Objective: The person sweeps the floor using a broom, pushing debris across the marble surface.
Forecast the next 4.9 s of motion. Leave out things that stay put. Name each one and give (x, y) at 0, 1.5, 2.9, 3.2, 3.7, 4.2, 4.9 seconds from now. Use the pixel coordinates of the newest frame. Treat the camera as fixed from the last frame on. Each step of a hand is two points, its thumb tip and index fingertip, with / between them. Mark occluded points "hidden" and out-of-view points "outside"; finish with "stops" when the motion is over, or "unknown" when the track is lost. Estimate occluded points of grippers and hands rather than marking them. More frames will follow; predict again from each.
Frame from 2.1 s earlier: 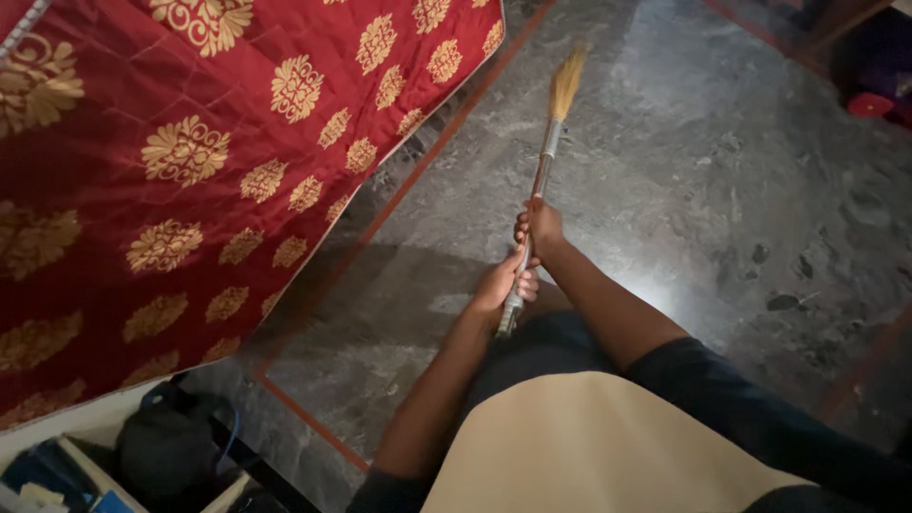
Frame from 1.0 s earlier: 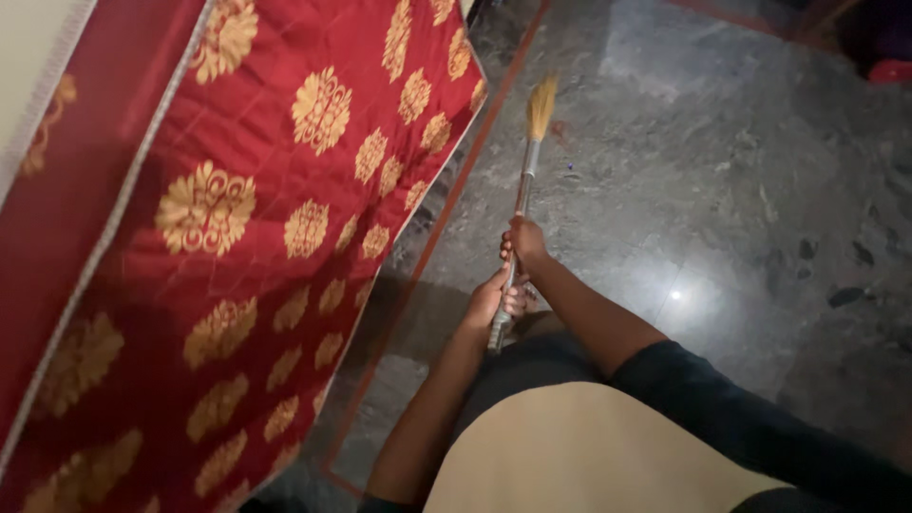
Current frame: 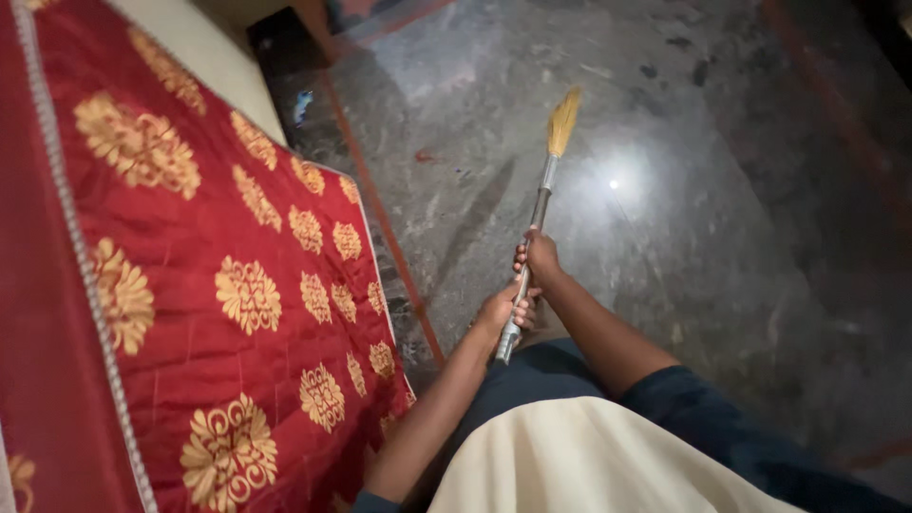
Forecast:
broom with yellow bristles: (543, 200) (653, 198) (770, 167) (744, 171) (727, 189) (739, 233) (777, 302)
left hand: (518, 275)/(540, 291) (606, 260)/(615, 279) (715, 207)/(714, 231) (682, 210)/(684, 232) (653, 231)/(655, 253) (664, 263)/(659, 282) (714, 338)/(709, 357)
right hand: (531, 229)/(524, 237) (626, 223)/(612, 229) (726, 191)/(709, 196) (705, 192)/(688, 198) (687, 214)/(671, 221) (697, 250)/(682, 254) (728, 313)/(713, 317)

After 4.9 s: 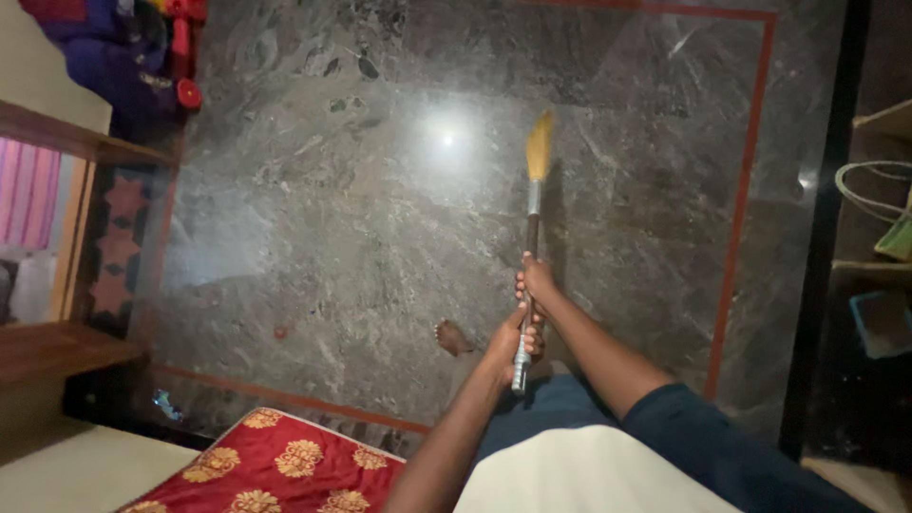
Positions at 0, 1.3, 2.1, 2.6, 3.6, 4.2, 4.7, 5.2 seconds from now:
broom with yellow bristles: (533, 224) (420, 229) (422, 216) (402, 228) (302, 262) (411, 346) (296, 280) (374, 267)
left hand: (522, 304)/(533, 320) (458, 280)/(476, 284) (448, 263)/(462, 267) (429, 302)/(447, 308) (345, 319)/(359, 318) (419, 402)/(434, 414) (334, 342)/(350, 337) (400, 314)/(415, 314)
right hand: (526, 253)/(523, 265) (439, 255)/(437, 256) (440, 240)/(438, 232) (419, 265)/(425, 248) (327, 289)/(326, 278) (410, 367)/(415, 369) (318, 305)/(320, 301) (387, 284)/(390, 283)

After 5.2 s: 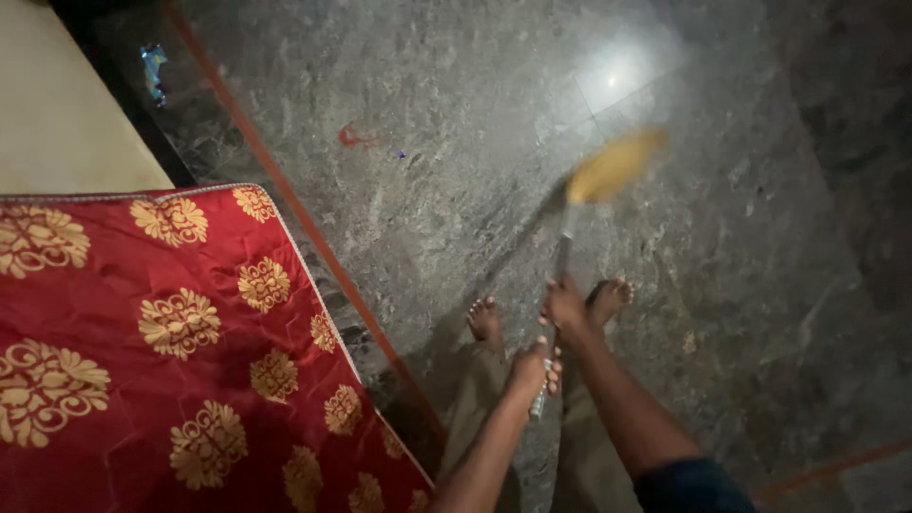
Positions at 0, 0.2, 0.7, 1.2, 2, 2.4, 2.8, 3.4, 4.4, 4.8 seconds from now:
broom with yellow bristles: (564, 248) (527, 193) (759, 195) (651, 134) (766, 117) outside outside outside outside outside
left hand: (547, 340)/(562, 358) (541, 303)/(553, 312) (727, 309)/(730, 322) (700, 246)/(715, 265) (743, 217)/(753, 229) (695, 99)/(701, 110) (826, 110)/(826, 133) outside/(746, 3) (751, 78)/(761, 81) (778, 28)/(768, 27)
right hand: (553, 276)/(553, 275) (524, 238)/(522, 235) (734, 240)/(727, 237) (651, 190)/(641, 174) (739, 169)/(732, 165) (648, 43)/(645, 26) (833, 58)/(831, 55) outside (678, 28)/(668, 24) outside

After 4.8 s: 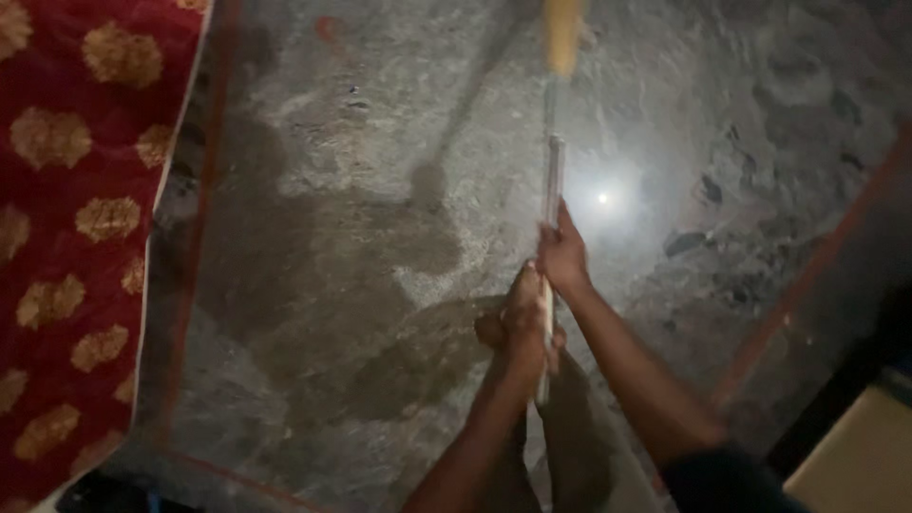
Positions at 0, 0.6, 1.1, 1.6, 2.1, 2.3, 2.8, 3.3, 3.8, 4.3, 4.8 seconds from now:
broom with yellow bristles: (554, 160) (466, 266) (497, 249) (436, 318) (326, 221) (270, 297) (342, 399) (381, 208) (349, 283) (457, 213) (361, 230)
left hand: (539, 304)/(549, 296) (466, 360)/(485, 384) (474, 380)/(487, 366) (446, 411)/(470, 428) (418, 359)/(438, 361) (393, 376)/(409, 378) (422, 385)/(441, 371) (461, 253)/(473, 238) (455, 306)/(466, 277) (557, 231)/(583, 217) (483, 289)/(512, 279)
right hand: (542, 225)/(561, 194) (479, 295)/(484, 280) (493, 302)/(497, 290) (443, 352)/(443, 336) (377, 283)/(379, 243) (339, 339)/(324, 305) (369, 412)/(333, 400) (419, 228)/(416, 218) (412, 299)/(391, 279) (503, 232)/(487, 215) (426, 263)/(403, 233)

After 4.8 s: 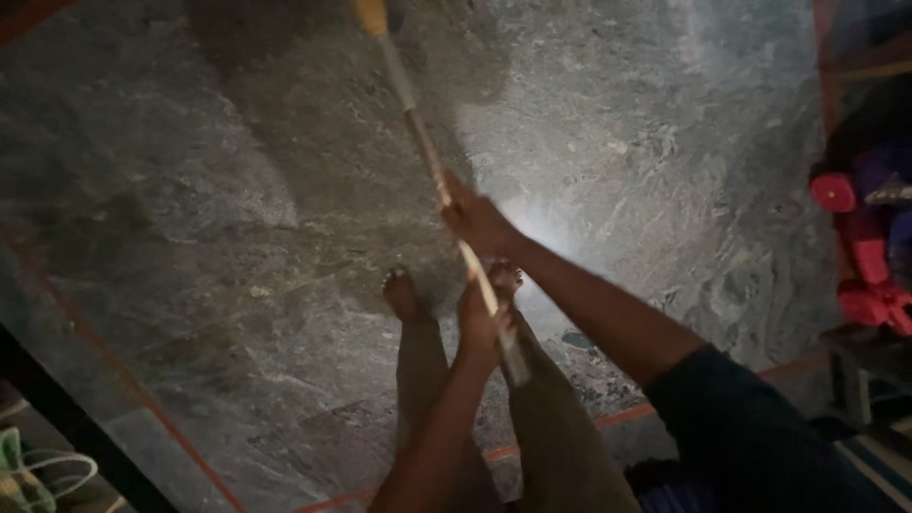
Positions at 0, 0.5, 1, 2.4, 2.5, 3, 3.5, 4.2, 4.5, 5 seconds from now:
broom with yellow bristles: (418, 128) (465, 269) (486, 179) (657, 195) (657, 204) (730, 305) (697, 353) (527, 445) (478, 475) (333, 414)
left hand: (472, 275)/(499, 287) (514, 359)/(539, 360) (547, 308)/(576, 320) (776, 313)/(823, 326) (785, 341)/(826, 348) (841, 457)/(890, 462) (738, 426)/(784, 431) outside outside outside
right hand: (445, 211)/(446, 166) (476, 303)/(476, 277) (521, 245)/(522, 212) (679, 240)/(660, 206) (678, 256)/(661, 219) (724, 343)/(696, 323) (707, 392)/(699, 386) (544, 424)/(541, 419) (493, 456)/(493, 441) (369, 416)/(373, 407)

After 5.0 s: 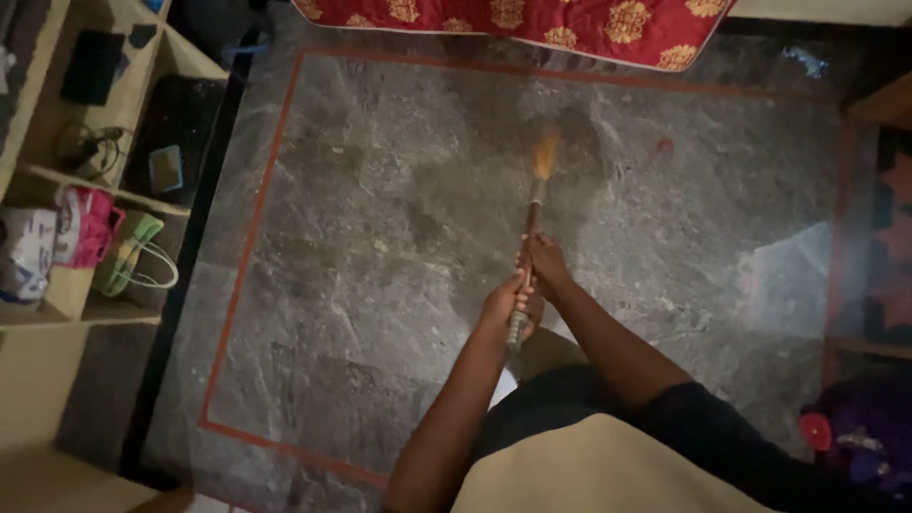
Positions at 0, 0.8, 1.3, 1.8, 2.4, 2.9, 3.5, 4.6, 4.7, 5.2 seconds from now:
broom with yellow bristles: (534, 211) (522, 128) (511, 91) (495, 50) (509, 12) (526, 5) outside (617, 96) (644, 105) (566, 109)
left hand: (521, 272)/(529, 283) (504, 169)/(507, 178) (478, 116)/(480, 119) (458, 66)/(452, 73) (463, 32)/(465, 40) (481, 35)/(481, 40) (480, 4)/(478, 16) (594, 102)/(593, 116) (609, 115)/(614, 127) (583, 156)/(582, 173)
right hand: (527, 238)/(524, 243) (514, 156)/(510, 165) (503, 115)/(497, 128) (488, 75)/(479, 87) (493, 38)/(485, 50) (505, 23)/(499, 32) (513, 8)/(506, 17) (590, 127)/(595, 131) (619, 128)/(620, 133) (553, 145)/(565, 138)

